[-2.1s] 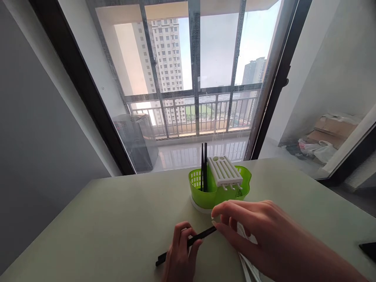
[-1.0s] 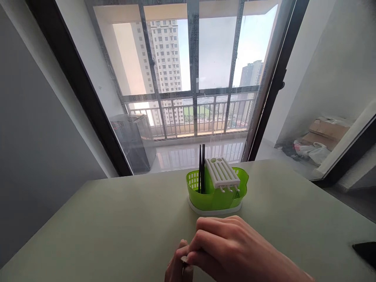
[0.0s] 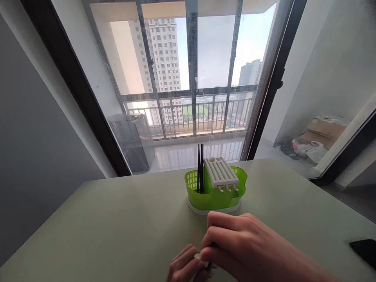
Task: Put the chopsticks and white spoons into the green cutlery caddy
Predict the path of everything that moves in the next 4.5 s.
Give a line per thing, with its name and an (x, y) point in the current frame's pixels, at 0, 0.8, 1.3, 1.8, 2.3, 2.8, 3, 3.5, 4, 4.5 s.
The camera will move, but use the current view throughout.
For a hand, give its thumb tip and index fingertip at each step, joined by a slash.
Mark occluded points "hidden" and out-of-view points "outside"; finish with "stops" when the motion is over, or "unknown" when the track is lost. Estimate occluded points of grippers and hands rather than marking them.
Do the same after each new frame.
pair of black chopsticks: (208, 267) (214, 200) (195, 172) (196, 171) hidden hidden hidden hidden hidden hidden
white spoon: (236, 268) (236, 268) (236, 268) (236, 268) (236, 268) (236, 268) (236, 268) (244, 270) (238, 260) (247, 223)
left hand: (209, 266)/(210, 274) (210, 260)/(210, 247) (206, 256)/(209, 252) (206, 256)/(209, 256) (207, 254)/(210, 257) stops
right hand: (198, 250)/(212, 263) (235, 164)/(230, 182) (191, 147)/(194, 159) (194, 147)/(194, 145) (219, 223)/(222, 227) (237, 245)/(228, 230) (239, 245)/(231, 232) (243, 247)/(241, 236) (236, 248)/(238, 247) (239, 203)/(258, 221)

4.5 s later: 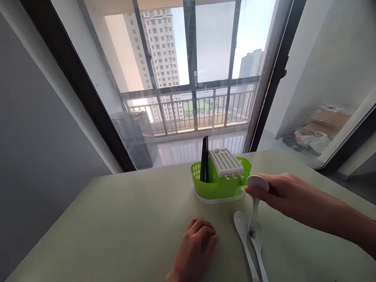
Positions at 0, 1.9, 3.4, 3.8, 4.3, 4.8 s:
white spoon: (256, 200) (212, 181) stops
white spoon: (258, 247) (258, 247) (205, 160) (199, 176) (201, 180) (202, 180)

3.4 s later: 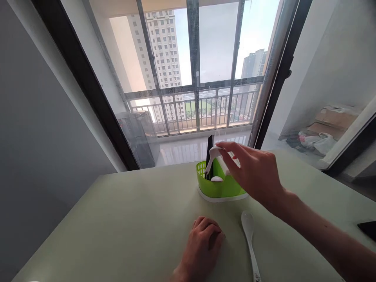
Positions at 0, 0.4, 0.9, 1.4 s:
white spoon: (212, 157) (204, 174) (206, 178) (207, 178)
right hand: (221, 153)/(219, 151) (210, 173)/(208, 176) (213, 183)/(205, 179) (250, 208)/(253, 210)

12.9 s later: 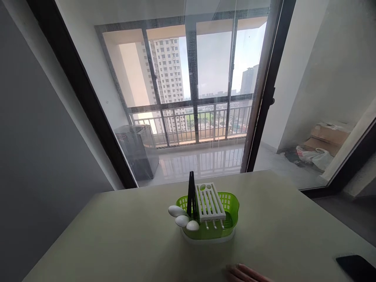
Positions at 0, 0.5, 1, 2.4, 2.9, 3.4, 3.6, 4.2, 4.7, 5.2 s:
bunch of black chopsticks: (192, 196) (192, 196) (192, 196) (142, 190) (108, 242) (120, 249) (118, 263) outside outside outside

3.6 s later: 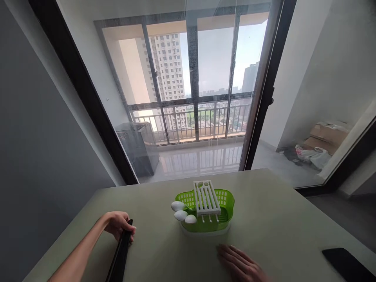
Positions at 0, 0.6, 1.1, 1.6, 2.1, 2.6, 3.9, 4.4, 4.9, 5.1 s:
bunch of black chopsticks: (121, 252) outside outside outside stops
left hand: (137, 229)/(131, 234) (135, 253)/(127, 244) (135, 249)/(130, 241) outside/(168, 276) outside outside/(179, 281) outside unknown
right hand: (230, 273)/(218, 258) (236, 278)/(219, 257) (240, 277)/(223, 258) (240, 275)/(224, 256) (240, 273)/(225, 256) (240, 273)/(227, 254) (186, 202)/(176, 193) (188, 205)/(185, 203) (193, 223)/(186, 220) (192, 226)/(178, 215)

